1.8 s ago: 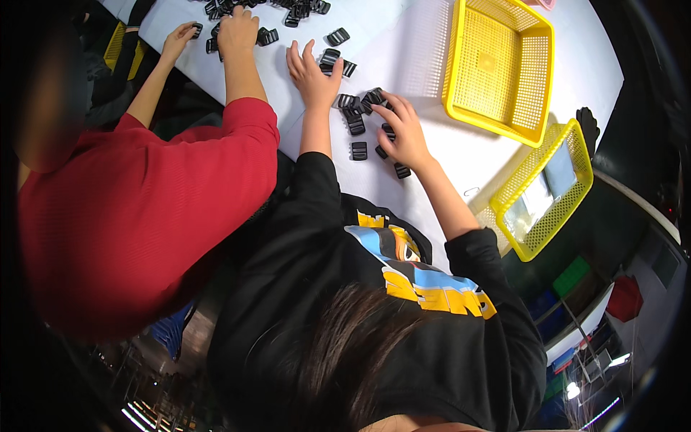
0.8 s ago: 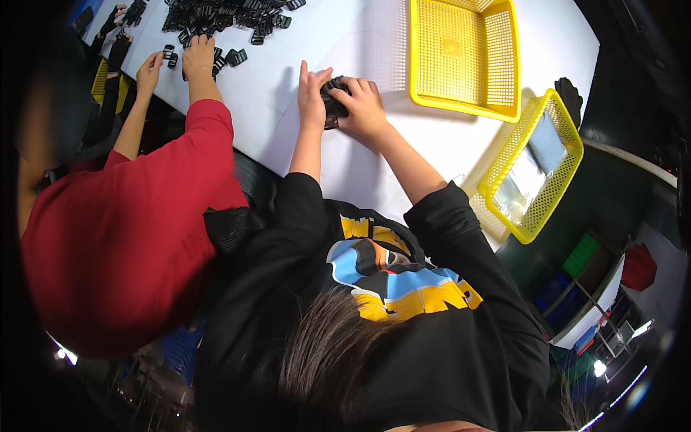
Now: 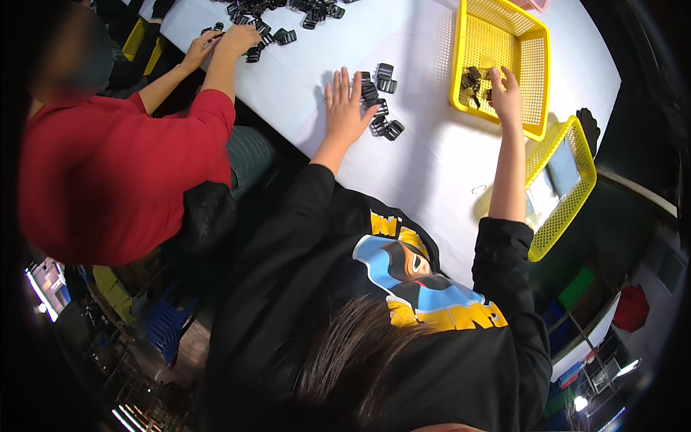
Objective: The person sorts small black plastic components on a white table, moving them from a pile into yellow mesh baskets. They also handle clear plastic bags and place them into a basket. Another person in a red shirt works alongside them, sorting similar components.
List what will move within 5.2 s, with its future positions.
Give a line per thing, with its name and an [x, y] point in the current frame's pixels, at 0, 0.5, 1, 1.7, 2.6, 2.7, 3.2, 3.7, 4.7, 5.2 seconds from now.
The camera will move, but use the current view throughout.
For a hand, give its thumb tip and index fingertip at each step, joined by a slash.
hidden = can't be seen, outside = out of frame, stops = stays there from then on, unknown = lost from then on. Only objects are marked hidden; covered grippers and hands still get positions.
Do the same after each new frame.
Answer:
yellow mesh basket: [501, 67] [501, 67] [501, 67] [501, 67] [479, 71] [486, 66] [495, 65] stops
handful of black plastic buckles: [378, 103] [381, 97] [369, 100] [495, 94] [491, 78] stops
batch of black plastic buckles: hidden hidden hidden hidden hidden hidden outside [337, 12] [344, 61] [368, 100]
left hand: [376, 106]/[355, 72] [378, 109]/[373, 79] [363, 126]/[363, 104] [425, 72]/[430, 70] [360, 102]/[348, 85] [362, 94]/[351, 76] [361, 97]/[349, 82] [344, 79]/[335, 71] [346, 51]/[336, 49] [349, 95]/[340, 81]
right hand: [488, 70]/[499, 71] [384, 134]/[400, 97] [364, 115]/[361, 90] [479, 92]/[485, 92] [488, 144]/[489, 130] [499, 139]/[502, 125] outside [335, 7]/outside [344, 56]/[346, 51] [405, 115]/[411, 101]

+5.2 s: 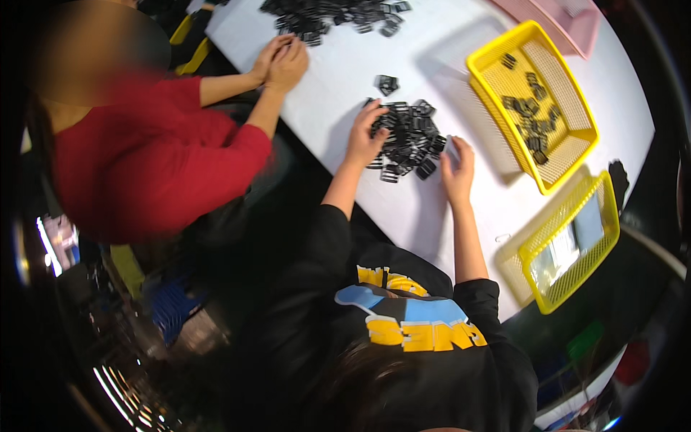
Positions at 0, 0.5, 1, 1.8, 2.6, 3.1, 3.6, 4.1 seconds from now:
left hand: [390, 130]/[384, 113] [385, 112]/[383, 98] [386, 105]/[383, 103] [365, 119]/[361, 114] [371, 167]/[372, 153] [372, 173]/[369, 164] [393, 169]/[386, 161] [377, 177]/[382, 169]
right hand: [442, 156]/[450, 143] [443, 150]/[453, 149] [446, 153]/[458, 141] [446, 143]/[452, 144] [457, 121]/[467, 113] [452, 159]/[462, 150] [447, 162]/[458, 156] [422, 189]/[426, 181]

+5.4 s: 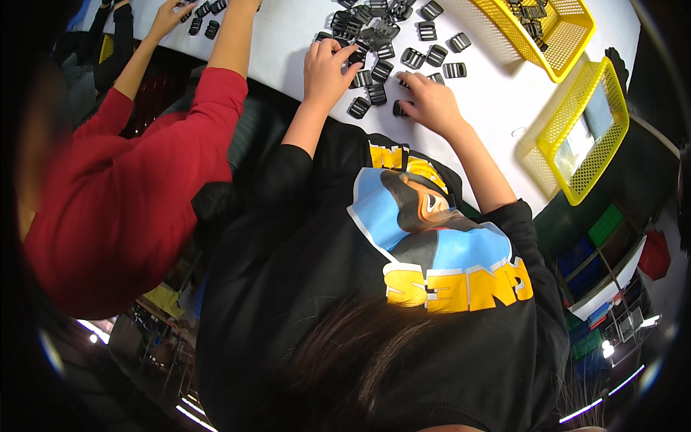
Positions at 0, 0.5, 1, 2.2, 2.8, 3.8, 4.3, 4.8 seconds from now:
left hand: [357, 64]/[356, 48] [349, 58]/[338, 49] [339, 54]/[336, 53] [376, 54]/[374, 33] [360, 54]/[370, 38] [376, 40]/[377, 31] [377, 31]/[378, 24] [382, 6]/[381, 2]
right hand: [406, 99]/[404, 76] [388, 75]/[399, 71] [411, 68]/[422, 58] [391, 38]/[401, 26] [416, 71]/[425, 64] [419, 95]/[424, 88] [420, 99]/[423, 90] [421, 102]/[424, 91]

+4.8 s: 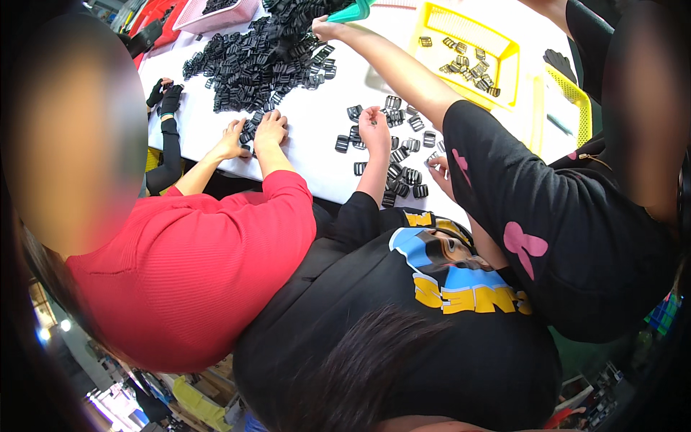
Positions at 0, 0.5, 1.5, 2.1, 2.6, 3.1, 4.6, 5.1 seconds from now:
left hand: [380, 113]/[378, 110] [327, 131]/[318, 130] [359, 143]/[356, 143] [341, 152]/[339, 155] [369, 142]/[362, 135] [372, 128]/[362, 122] [362, 116]/[354, 115] [358, 108]/[351, 96]
right hand: [432, 175]/[431, 167] [426, 166]/[424, 156] [400, 144]/[404, 137] [385, 133]/[386, 129] [405, 132]/[406, 125] [399, 120]/[401, 118] [387, 122]/[388, 109] [390, 129]/[389, 116]

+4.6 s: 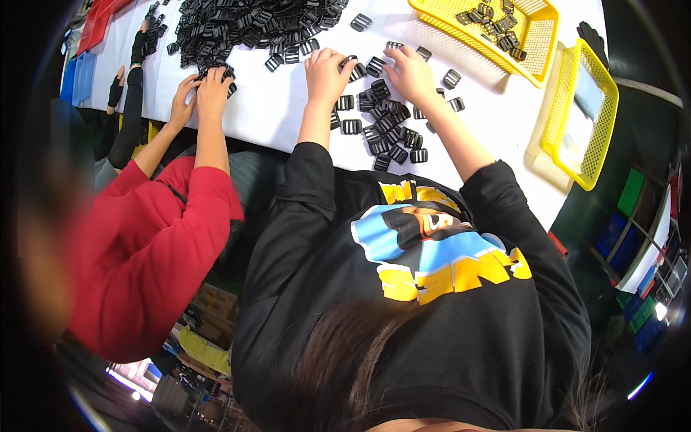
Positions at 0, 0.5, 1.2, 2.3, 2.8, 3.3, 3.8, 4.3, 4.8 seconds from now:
batch of black plastic buckles: [383, 110] [383, 110] [383, 110] [385, 110] [392, 114] [402, 91] [429, 65] [505, 25] [487, 21]
handful of black plastic buckles: hidden hidden hidden hidden hidden [402, 143] [402, 143] [399, 130] [397, 117]
left hand: [355, 63]/[345, 62] [350, 54]/[342, 40] [366, 42]/[351, 32] [360, 52]/[349, 31] [373, 107]/[349, 76] [391, 72]/[394, 62] [411, 49]/[417, 38] outside [397, 171]/[384, 128]
right hand: [383, 72]/[386, 57] [387, 80]/[387, 65] [405, 60]/[399, 51] [366, 59]/[363, 30] [416, 136]/[417, 83] [396, 117]/[397, 71] [427, 48]/[424, 38] [526, 8]/outside [399, 139]/[409, 86]

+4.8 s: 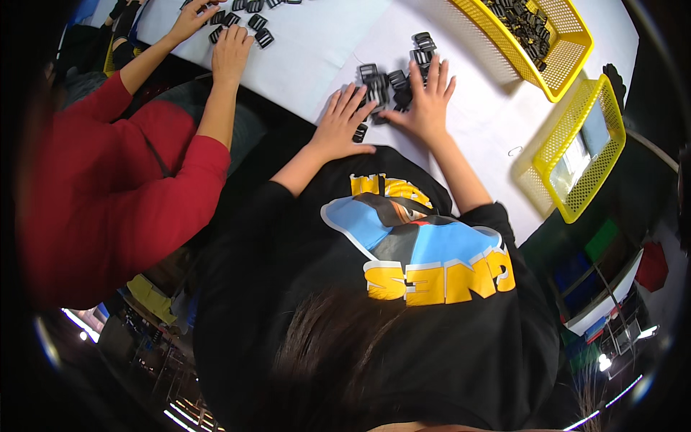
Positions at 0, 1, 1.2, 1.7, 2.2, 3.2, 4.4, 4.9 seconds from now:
handful of black plastic buckles: [389, 89] [418, 78] [428, 76] [517, 30] hidden hidden hidden hidden
batch of black plastic buckles: hidden hidden hidden hidden hidden outside [396, 46] [436, 88]
left hand: [373, 146]/[371, 97] [422, 54]/[425, 53] [428, 41]/[437, 45] outside [390, 110]/[406, 85] outside [380, 66]/[378, 58] [386, 103]/[386, 86]
right hand: [384, 113]/[412, 60] [400, 85]/[417, 56] [414, 83]/[434, 55] [519, 13]/[538, 8] [405, 117]/[413, 76] outside [432, 68]/[431, 51] [461, 116]/[473, 101]

